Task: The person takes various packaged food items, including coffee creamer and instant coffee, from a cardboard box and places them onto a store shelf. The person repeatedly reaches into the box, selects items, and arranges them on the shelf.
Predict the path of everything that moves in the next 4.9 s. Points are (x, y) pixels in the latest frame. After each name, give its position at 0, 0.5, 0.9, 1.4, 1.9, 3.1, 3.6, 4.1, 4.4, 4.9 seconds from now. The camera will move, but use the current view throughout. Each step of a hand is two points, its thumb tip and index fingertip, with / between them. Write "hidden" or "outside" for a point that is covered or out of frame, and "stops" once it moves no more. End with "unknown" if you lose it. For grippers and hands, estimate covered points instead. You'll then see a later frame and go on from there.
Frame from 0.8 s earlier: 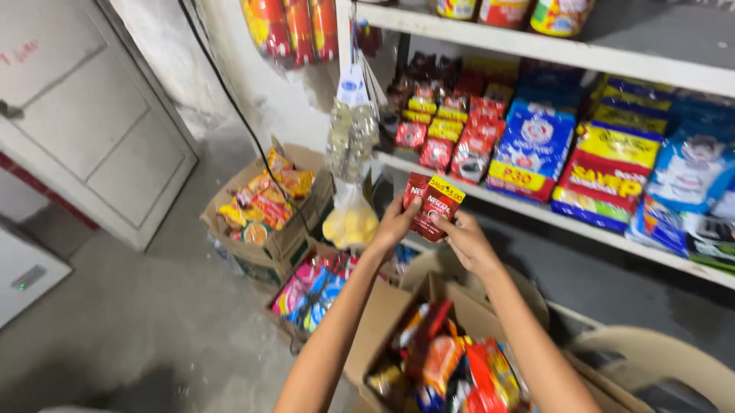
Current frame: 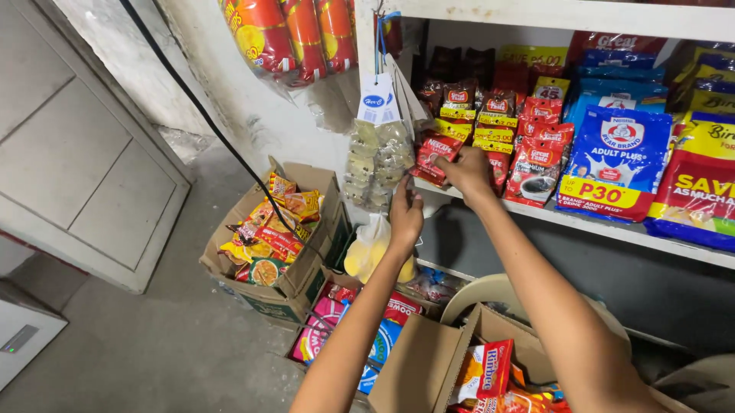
red-orange snack bag with yellow label: outside outside outside outside outside outside outside outside outside (606, 366)
left hand: (419, 198)/(407, 174) (420, 204)/(408, 175) (423, 204)/(410, 174) (438, 192)/(429, 161) (434, 199)/(419, 181) (537, 355)/(542, 351) outside outside outside outside
right hand: (433, 158)/(437, 159) (426, 158)/(440, 158) (435, 156)/(444, 151) (455, 160)/(470, 150) (451, 171)/(474, 142) (571, 368)/(567, 360) outside outside outside outside

